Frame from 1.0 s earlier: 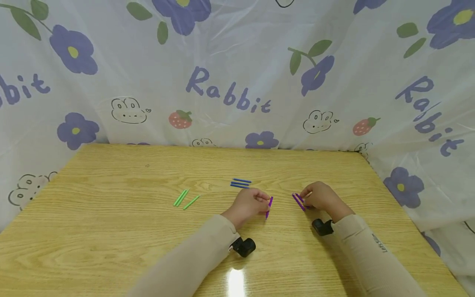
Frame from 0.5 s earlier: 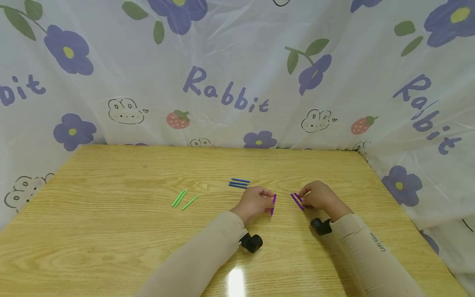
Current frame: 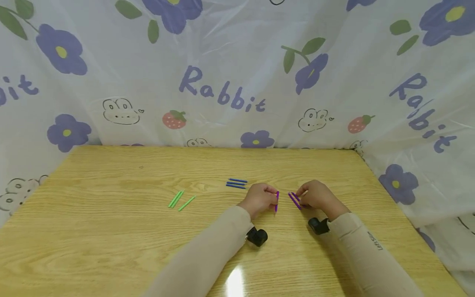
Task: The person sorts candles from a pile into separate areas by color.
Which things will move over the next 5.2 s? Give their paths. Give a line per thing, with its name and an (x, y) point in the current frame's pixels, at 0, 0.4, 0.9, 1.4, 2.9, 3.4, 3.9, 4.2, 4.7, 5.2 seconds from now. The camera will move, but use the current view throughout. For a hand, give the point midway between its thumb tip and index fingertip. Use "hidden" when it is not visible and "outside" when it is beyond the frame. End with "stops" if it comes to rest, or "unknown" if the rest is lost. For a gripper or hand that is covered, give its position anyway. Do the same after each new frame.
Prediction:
purple candle: (277, 201) (281, 200) (286, 200) (287, 199) (288, 200) stops

